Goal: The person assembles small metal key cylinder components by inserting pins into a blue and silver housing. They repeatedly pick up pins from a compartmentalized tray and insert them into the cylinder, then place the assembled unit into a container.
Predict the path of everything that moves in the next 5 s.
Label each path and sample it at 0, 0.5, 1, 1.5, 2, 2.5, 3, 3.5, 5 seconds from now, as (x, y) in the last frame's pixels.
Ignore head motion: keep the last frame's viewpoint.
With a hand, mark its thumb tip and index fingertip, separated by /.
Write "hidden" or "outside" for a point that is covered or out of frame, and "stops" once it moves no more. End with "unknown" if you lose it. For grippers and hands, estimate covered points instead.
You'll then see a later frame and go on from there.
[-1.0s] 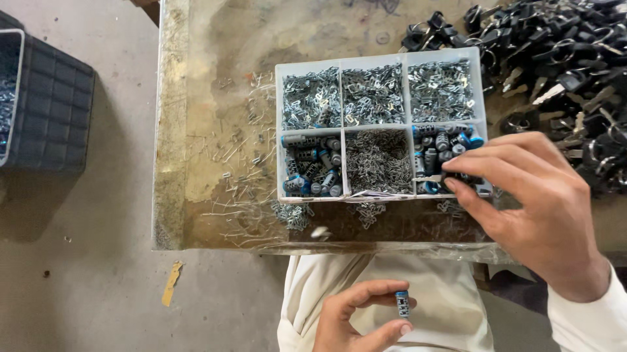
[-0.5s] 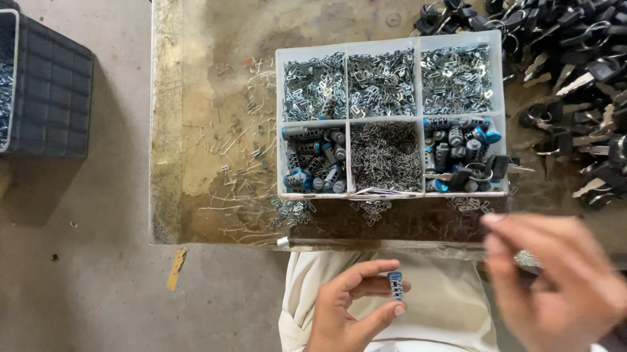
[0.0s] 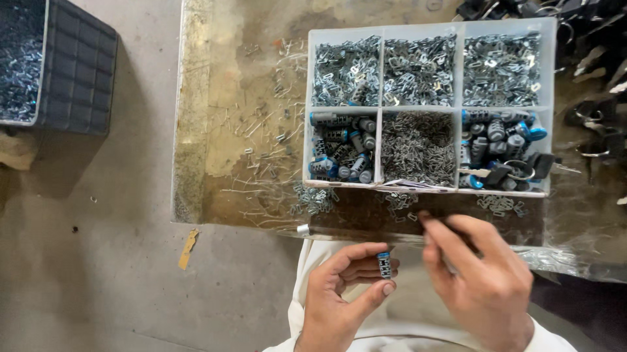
blue and silver lock cylinder: (385, 265) (383, 260) (404, 268) (408, 274) (393, 272) (336, 252) (392, 261) (401, 267) (431, 272)
small metal wafer pin: hidden hidden hidden hidden hidden (349, 234) (408, 267) hidden hidden
left hand: (392, 286)/(383, 248) (391, 281)/(380, 244) (409, 292)/(402, 249) (407, 297)/(407, 250) (391, 294)/(388, 252) (347, 271)/(333, 236) (395, 283)/(389, 241) (403, 291)/(398, 248) (433, 294)/(429, 253)
right hand: (428, 235)/(425, 213) (417, 251)/(415, 234) (427, 276)/(435, 261) (418, 277)/(423, 264) (405, 264)/(407, 250) (362, 248)/(360, 232) (412, 268)/(417, 257) (445, 265)/(438, 248) (455, 280)/(462, 264)

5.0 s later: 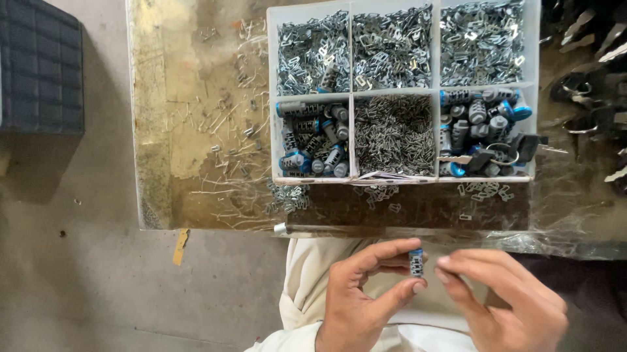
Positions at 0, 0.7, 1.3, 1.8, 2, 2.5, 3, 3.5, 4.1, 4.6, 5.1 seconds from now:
blue and silver lock cylinder: (416, 263) (416, 264) (417, 265) (408, 263) (406, 266) (312, 248) (309, 246) (324, 247) (366, 255) (386, 261) (397, 258)
small metal wafer pin: hidden hidden hidden hidden hidden hidden hidden (335, 226) (377, 259) hidden hidden
left hand: (419, 286)/(415, 243) (415, 288)/(417, 243) (422, 289)/(417, 246) (411, 286)/(408, 242) (406, 289)/(405, 243) (322, 267)/(310, 229) (316, 265)/(304, 229) (331, 268)/(323, 229) (369, 276)/(363, 233) (390, 283)/(386, 239) (400, 281)/(394, 235)
right hand: (442, 269)/(449, 253) (428, 273)/(433, 258) (436, 267)/(442, 250) (419, 274)/(427, 263) (419, 271)/(424, 257) (323, 237)/(305, 209) (331, 226)/(318, 202) (347, 241)/(340, 225) (384, 267)/(385, 252) (401, 266)/(401, 257) (446, 263)/(442, 239)

